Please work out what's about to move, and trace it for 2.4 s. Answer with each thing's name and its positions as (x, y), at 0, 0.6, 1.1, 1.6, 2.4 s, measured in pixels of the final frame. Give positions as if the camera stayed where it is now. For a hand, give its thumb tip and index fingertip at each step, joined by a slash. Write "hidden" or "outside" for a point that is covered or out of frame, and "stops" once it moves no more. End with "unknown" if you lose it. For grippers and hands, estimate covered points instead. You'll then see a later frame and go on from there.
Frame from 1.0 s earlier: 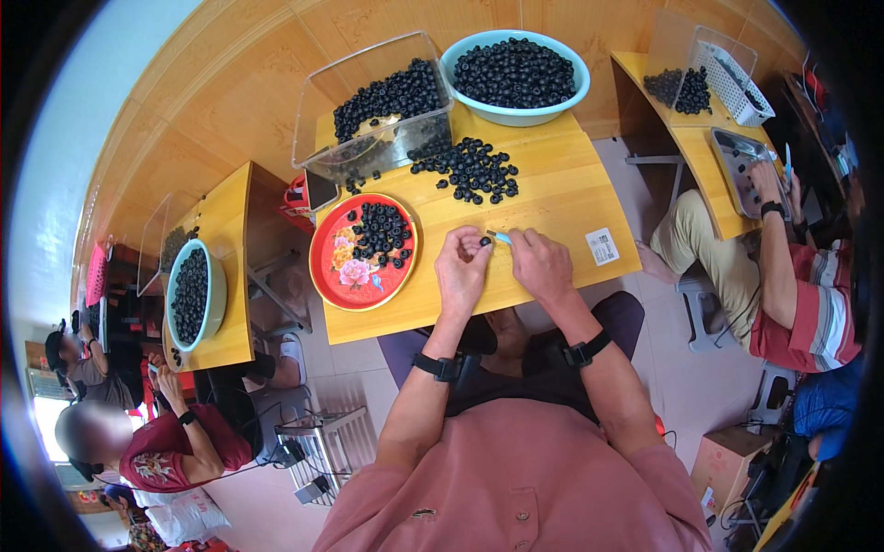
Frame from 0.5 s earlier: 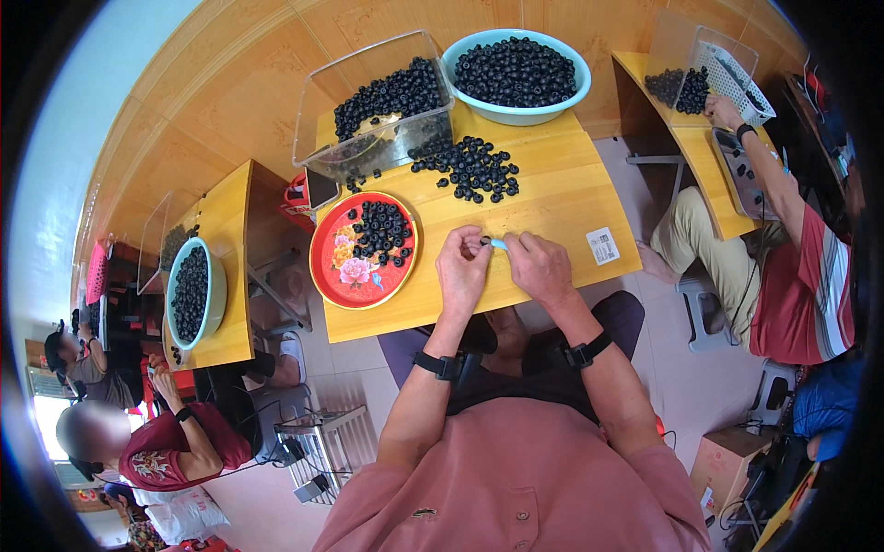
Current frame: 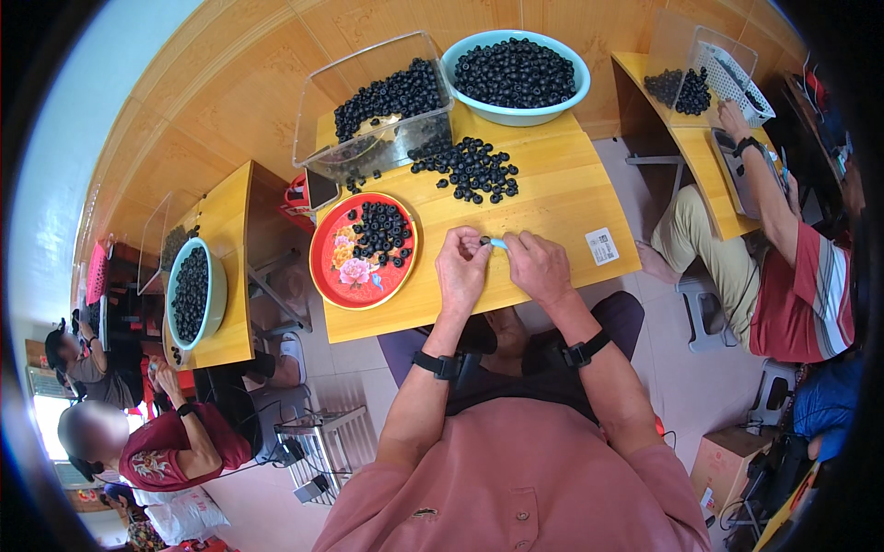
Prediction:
left hand: (488, 246)/(475, 234) (478, 246)/(473, 235) (414, 236)/(405, 227) (482, 242)/(476, 229) (487, 246)/(478, 233)

